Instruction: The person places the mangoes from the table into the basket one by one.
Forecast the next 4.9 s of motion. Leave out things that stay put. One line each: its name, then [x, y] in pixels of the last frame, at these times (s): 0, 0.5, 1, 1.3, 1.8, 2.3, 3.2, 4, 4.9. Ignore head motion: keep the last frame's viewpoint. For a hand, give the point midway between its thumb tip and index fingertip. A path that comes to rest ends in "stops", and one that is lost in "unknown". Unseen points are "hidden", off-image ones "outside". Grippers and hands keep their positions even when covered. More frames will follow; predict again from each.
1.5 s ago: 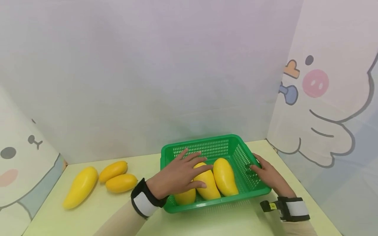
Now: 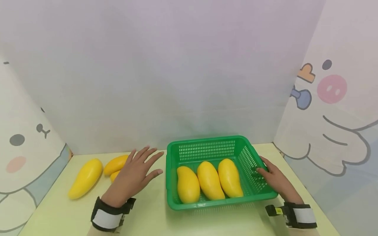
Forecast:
left hand: [165, 162] [149, 158] [140, 163] [140, 168] [139, 173] [138, 175] stops

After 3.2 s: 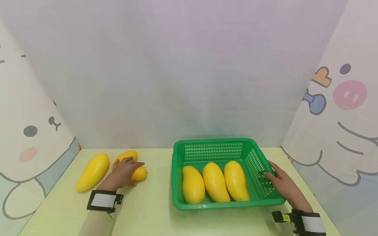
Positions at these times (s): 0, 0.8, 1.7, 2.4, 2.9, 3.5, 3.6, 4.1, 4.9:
small orange-yellow mango: [133, 174] [133, 174] [134, 174] [135, 169] [136, 167] [136, 166] [136, 166] [139, 165] [144, 167]
left hand: [143, 174] [143, 174] [144, 174] [144, 168] [145, 166] [147, 166] [147, 166] [150, 165] [154, 165]

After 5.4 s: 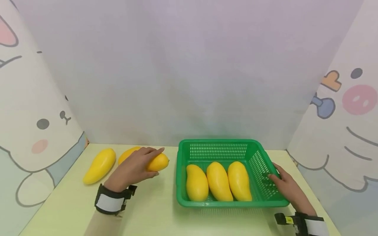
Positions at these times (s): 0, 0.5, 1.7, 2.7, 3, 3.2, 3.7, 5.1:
small orange-yellow mango: [154, 163] [162, 162] [190, 156] [200, 156] [203, 156] [204, 156] [205, 157] [201, 159]
left hand: [164, 162] [171, 161] [199, 157] [209, 157] [211, 158] [212, 159] [213, 160] [210, 161]

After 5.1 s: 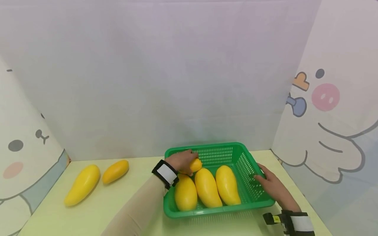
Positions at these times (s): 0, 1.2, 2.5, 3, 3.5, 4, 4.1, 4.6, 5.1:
left hand: [198, 167] [196, 167] [198, 167] [199, 165] [200, 164] [198, 155] [196, 154] [188, 153] [180, 156]

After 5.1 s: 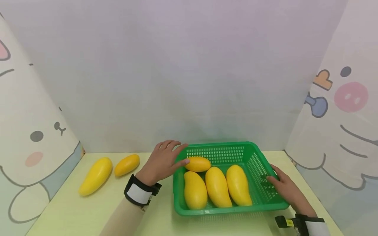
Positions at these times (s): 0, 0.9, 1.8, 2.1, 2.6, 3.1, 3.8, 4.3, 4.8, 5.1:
left hand: [190, 153] [166, 155] [158, 155] [152, 156] [145, 156] [142, 157] stops

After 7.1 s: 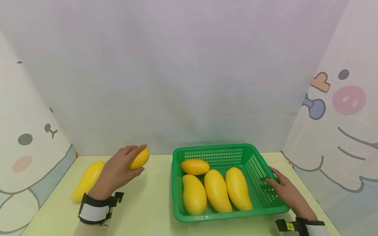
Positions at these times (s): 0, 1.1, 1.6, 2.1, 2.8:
small orange-yellow mango: [136, 160] [148, 165] [156, 165] [173, 171] [182, 170]
left hand: [148, 158] [159, 162] [168, 164] [183, 169] [193, 170]

